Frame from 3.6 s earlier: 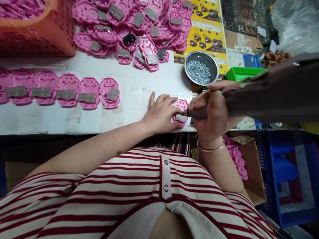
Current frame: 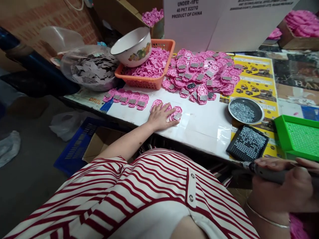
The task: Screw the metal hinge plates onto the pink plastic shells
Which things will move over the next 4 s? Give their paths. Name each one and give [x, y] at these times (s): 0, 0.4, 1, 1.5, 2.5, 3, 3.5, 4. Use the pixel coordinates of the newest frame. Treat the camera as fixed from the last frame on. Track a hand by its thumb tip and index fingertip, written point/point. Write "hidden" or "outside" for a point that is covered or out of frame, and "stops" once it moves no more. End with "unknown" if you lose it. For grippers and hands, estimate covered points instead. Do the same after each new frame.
pink shell with metal hinge plate: [176, 115] [196, 126] [219, 141] [220, 143] [221, 145] [222, 144] [223, 143] [226, 146]
pink shell with metal hinge plate: [166, 111] [185, 120] [207, 132] hidden hidden hidden [203, 132] [205, 132]
pink shell with metal hinge plate: [157, 108] [176, 115] [198, 125] stops
left hand: [179, 122]/[176, 108] [195, 135]/[193, 118] [215, 151]/[214, 132] [211, 146]/[221, 143] [215, 146]/[217, 145] [218, 143]/[218, 142] [211, 145]/[210, 143] [216, 150]/[216, 148]

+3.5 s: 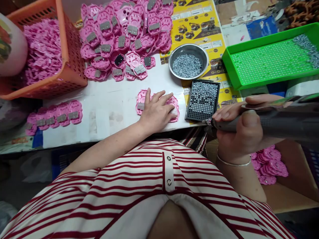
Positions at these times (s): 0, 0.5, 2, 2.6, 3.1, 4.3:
dark gray electric screwdriver: [264, 121] [261, 109] [248, 100] [248, 110] [241, 105] [234, 96]
pink shell with metal hinge plate: [173, 109] [179, 111] stops
left hand: [175, 113]/[174, 111] [181, 116]/[181, 113] stops
right hand: [242, 109]/[244, 97] [240, 95]/[240, 85] [219, 97]/[224, 83] [232, 104]/[227, 90] [220, 102]/[223, 86] [208, 98]/[209, 81]

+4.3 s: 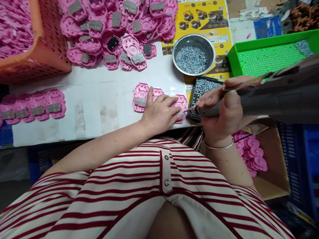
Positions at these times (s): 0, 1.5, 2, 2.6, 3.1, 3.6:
dark gray electric screwdriver: [252, 101] hidden hidden [252, 103] [268, 122] [262, 120]

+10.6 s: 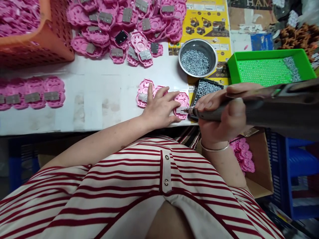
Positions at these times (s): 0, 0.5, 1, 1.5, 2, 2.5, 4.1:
dark gray electric screwdriver: [254, 110] [241, 98] [238, 95] [237, 91] [254, 99] [242, 93] [242, 100]
left hand: [180, 118]/[181, 106] [181, 118]/[181, 106] [181, 117]/[182, 106] [181, 117]/[182, 107] [181, 111]/[180, 110] [181, 116]/[180, 107] [181, 111]/[180, 107]
right hand: [230, 101]/[225, 93] [205, 92]/[202, 79] [203, 90]/[204, 79] [202, 87]/[205, 78] [243, 80]/[236, 75] [217, 86]/[215, 78] [215, 93]/[212, 83]

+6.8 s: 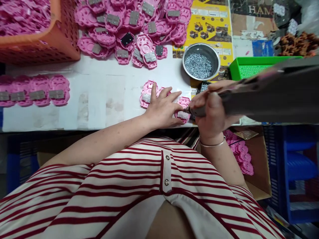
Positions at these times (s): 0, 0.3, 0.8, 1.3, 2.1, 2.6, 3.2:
dark gray electric screwdriver: [244, 101] [275, 132] [266, 131] [271, 143] [283, 126] [278, 122] [268, 134]
pink shell with metal hinge plate: [183, 110] [182, 101] hidden hidden hidden hidden hidden
pink shell with metal hinge plate: [163, 99] [164, 100] [165, 100] [178, 108] [187, 113] stops
pink shell with metal hinge plate: [148, 95] [148, 95] [149, 93] [163, 97] stops
left hand: [182, 120]/[182, 110] [182, 113]/[178, 102] [164, 111]/[165, 93] [173, 117]/[175, 107] [186, 119]/[183, 116] stops
right hand: [216, 96]/[216, 86] [285, 122]/[273, 110] [261, 125]/[263, 112] [265, 135]/[255, 128] [267, 114]/[263, 102] [257, 110]/[253, 100] [277, 129]/[273, 113]

